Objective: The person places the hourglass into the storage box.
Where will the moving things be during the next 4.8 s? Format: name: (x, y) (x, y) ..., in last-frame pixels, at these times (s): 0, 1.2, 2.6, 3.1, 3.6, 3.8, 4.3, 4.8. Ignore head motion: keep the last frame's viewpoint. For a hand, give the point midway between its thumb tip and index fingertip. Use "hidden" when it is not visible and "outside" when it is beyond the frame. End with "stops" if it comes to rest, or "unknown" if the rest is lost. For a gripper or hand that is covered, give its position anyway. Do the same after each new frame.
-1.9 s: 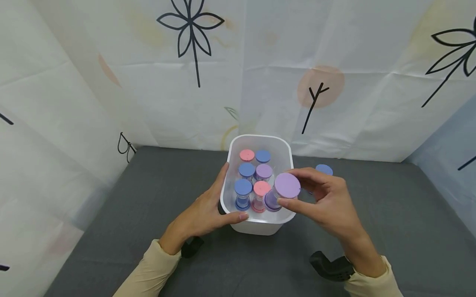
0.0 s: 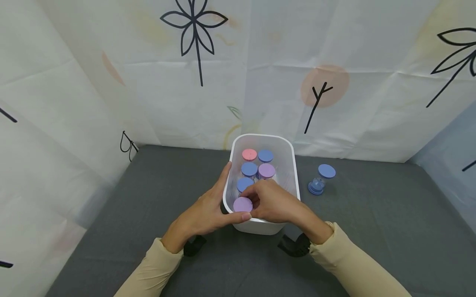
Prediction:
right hand: (242, 211) (247, 206) (304, 181) (331, 164) (329, 166) (327, 167) stops

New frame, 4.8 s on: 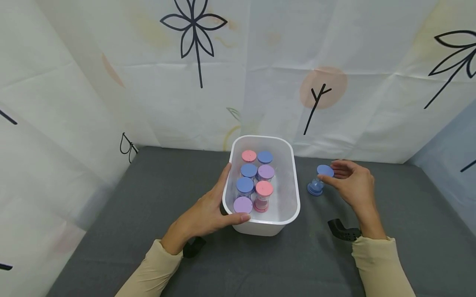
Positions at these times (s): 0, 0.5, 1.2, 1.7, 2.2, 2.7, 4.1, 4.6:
blue hourglass: (320, 181) (319, 180) (325, 173) (335, 167) (330, 175) (292, 189) (263, 204) (264, 204)
right hand: (326, 170) (322, 173) (329, 166) (343, 160) (340, 169) (298, 183) (261, 205) (261, 205)

